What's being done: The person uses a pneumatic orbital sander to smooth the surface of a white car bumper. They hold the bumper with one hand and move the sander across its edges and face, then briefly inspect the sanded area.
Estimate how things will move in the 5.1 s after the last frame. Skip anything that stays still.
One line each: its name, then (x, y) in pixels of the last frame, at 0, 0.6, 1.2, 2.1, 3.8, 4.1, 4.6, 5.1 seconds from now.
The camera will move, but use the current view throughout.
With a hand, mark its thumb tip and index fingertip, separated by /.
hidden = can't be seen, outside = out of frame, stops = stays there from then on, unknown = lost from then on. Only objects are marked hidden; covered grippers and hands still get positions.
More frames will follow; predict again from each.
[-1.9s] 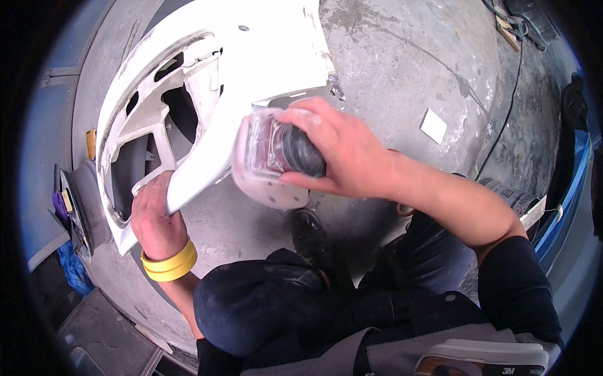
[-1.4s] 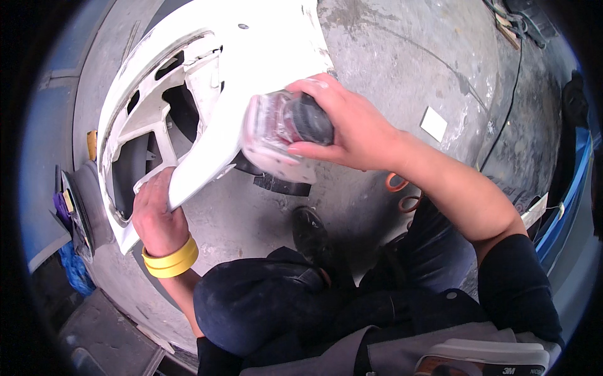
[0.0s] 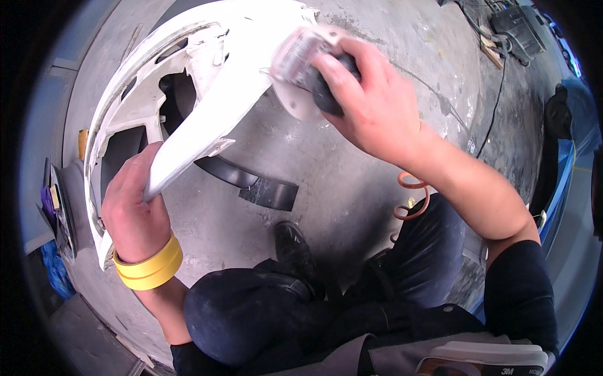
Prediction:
pneumatic orbital sander: (316, 71) (338, 73) (290, 72) (297, 101) (280, 116) (275, 113) (278, 147) (292, 138)
left hand: (148, 185)/(155, 147) (155, 187)/(160, 149) (160, 186)/(166, 147) (159, 184)/(166, 146) (163, 183)/(169, 145) (157, 182)/(165, 146) (153, 183)/(160, 147) (146, 187)/(155, 154)
right hand: (326, 103)/(303, 57) (334, 82)/(364, 45) (291, 81)/(315, 36) (299, 127)/(302, 70) (277, 137)/(281, 82) (281, 143)/(283, 87) (283, 167)/(285, 118) (289, 169)/(312, 105)

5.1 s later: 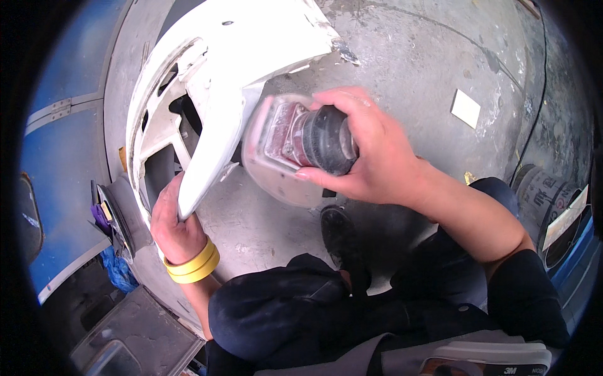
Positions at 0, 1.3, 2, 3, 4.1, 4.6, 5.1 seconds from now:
pneumatic orbital sander: (301, 139) (254, 162) (246, 155) (243, 176) (344, 72) (370, 90) (435, 11)
white car bumper: (211, 85) (211, 99) (210, 100) (207, 89) (238, 112) (249, 108) (197, 39)
left hand: (181, 203)/(181, 174) (186, 208)/(185, 181) (183, 209)/(184, 180) (182, 201)/(181, 172) (255, 188)/(238, 154) (237, 223)/(224, 197) (170, 207)/(173, 197)
right hand: (307, 171)/(314, 99) (271, 186)/(241, 134) (268, 180)/(236, 122) (267, 208)/(241, 159) (335, 84)/(363, 40) (365, 107)/(390, 60) (437, 27)/outside

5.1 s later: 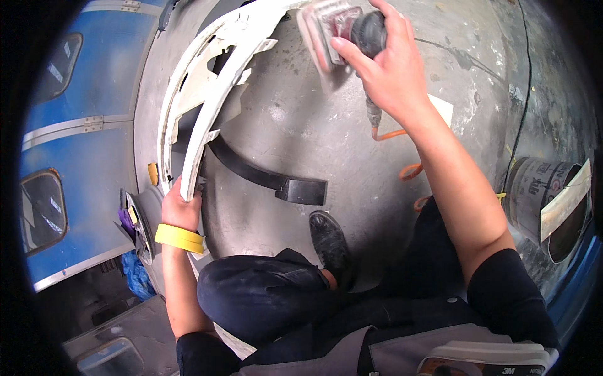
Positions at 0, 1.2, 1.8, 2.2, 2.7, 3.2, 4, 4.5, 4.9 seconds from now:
pneumatic orbital sander: (344, 36) (222, 146) (211, 97) (199, 139) (189, 141) (198, 112) (186, 157) (187, 147) (207, 91)
white car bumper: (215, 75) (213, 72) (188, 92) (178, 102) (170, 114) (175, 117) (180, 106) (180, 96) (186, 121)
left hand: (194, 189)/(197, 183) (193, 202)/(194, 192) (193, 209)/(192, 200) (192, 213)/(191, 200) (190, 219)/(190, 209) (188, 218)/(189, 212) (190, 221)/(190, 214) (207, 213)/(193, 193) (205, 210)/(199, 207)
right hand: (344, 47)/(379, 9) (228, 168)/(217, 115) (220, 114)/(212, 63) (205, 160)/(180, 123) (193, 163)/(183, 123) (202, 126)/(205, 85) (202, 164)/(181, 143) (192, 168)/(182, 132) (205, 103)/(213, 63)

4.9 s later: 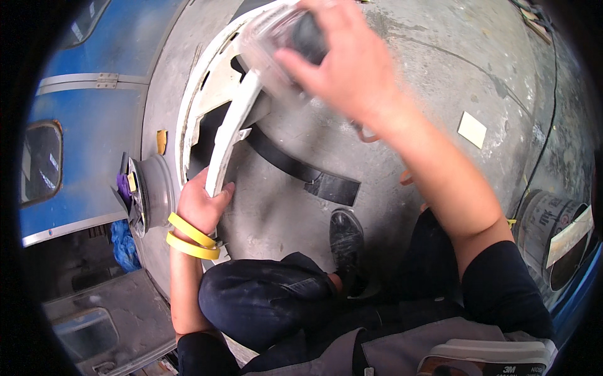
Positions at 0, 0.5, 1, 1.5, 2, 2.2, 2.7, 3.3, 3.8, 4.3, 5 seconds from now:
pneumatic orbital sander: (287, 42) (299, 34) (315, 29) (245, 82) (252, 66) (231, 100) (259, 79) (242, 114) (252, 79) (286, 46) (307, 29)
white car bumper: (228, 80) (227, 83) (226, 81) (206, 80) (211, 90) (202, 75) (213, 79) (212, 70) (209, 85) (216, 87) (218, 86)
left hand: (230, 186)/(222, 181) (223, 191)/(217, 187) (219, 195)/(215, 195) (217, 194)/(213, 195) (218, 192)/(213, 190) (216, 192)/(212, 190) (212, 190)/(207, 194) (210, 190)/(207, 192) (210, 191)/(205, 193) (212, 197)/(208, 196) (210, 200)/(207, 199)
right hand: (281, 55)/(302, 15) (286, 38)/outside (301, 22)/outside (250, 100)/(253, 48) (256, 80)/(255, 35) (245, 123)/(229, 85) (263, 95)/(265, 52) (248, 131)/(229, 97) (256, 93)/(252, 48) (282, 55)/(306, 15) (299, 28)/(319, 7)

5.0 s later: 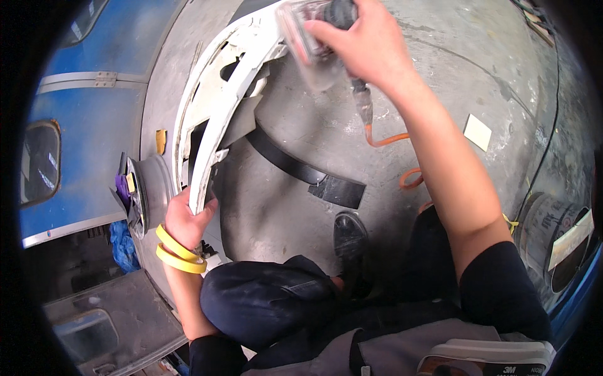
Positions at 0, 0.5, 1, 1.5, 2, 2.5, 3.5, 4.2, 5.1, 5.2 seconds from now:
pneumatic orbital sander: (318, 26) (327, 22) (289, 22) (261, 30) (296, 86) (320, 55) (277, 120) (288, 107) (291, 154) (292, 150)
white car bumper: (220, 85) (224, 85) (226, 94) (222, 100) (238, 93) (240, 90) (230, 88) (233, 89) (240, 87) (241, 87)
left hand: (212, 205)/(209, 203) (210, 203)/(209, 186) (225, 201)/(218, 184) (229, 201)/(224, 193) (225, 205)/(223, 182) (224, 205)/(225, 179) (222, 207)/(220, 189) (220, 211)/(217, 197) (223, 215)/(222, 190) (223, 215)/(222, 191)
right hand: (311, 24)/(331, 3) (314, 17)/outside (280, 23)/outside (254, 29)/outside (302, 98)/(300, 45) (315, 67)/(328, 19) (287, 135)/(282, 84) (294, 136)/(300, 86) (299, 176)/(294, 133) (301, 175)/(297, 132)

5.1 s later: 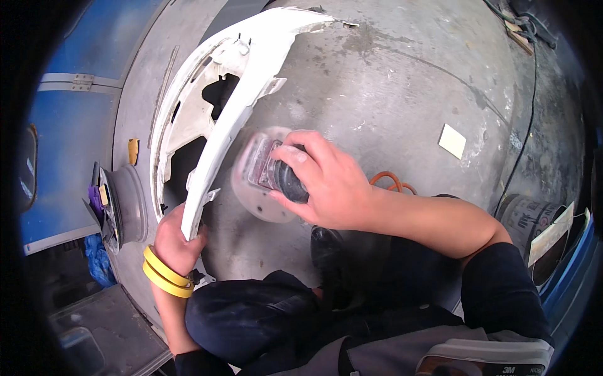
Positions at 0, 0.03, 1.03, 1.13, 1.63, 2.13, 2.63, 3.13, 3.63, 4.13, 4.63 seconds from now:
pneumatic orbital sander: (271, 171) (272, 167) (267, 37) (257, 48) (296, 59) (278, 101) (284, 90) (286, 85) (273, 103) (267, 111) (262, 118)
white car bumper: (217, 98) (218, 97) (210, 116) (206, 122) (207, 118) (210, 108) (209, 111) (209, 110) (209, 107) (208, 99) (206, 96)
right hand: (279, 194)/(275, 150) (281, 193)/(278, 149) (264, 41)/outside (247, 54)/outside (295, 73)/(310, 10) (283, 105)/(298, 50) (285, 98)/(301, 46) (282, 105)/(294, 54) (272, 131)/(277, 73) (268, 140)/(281, 87) (265, 140)/(278, 83)

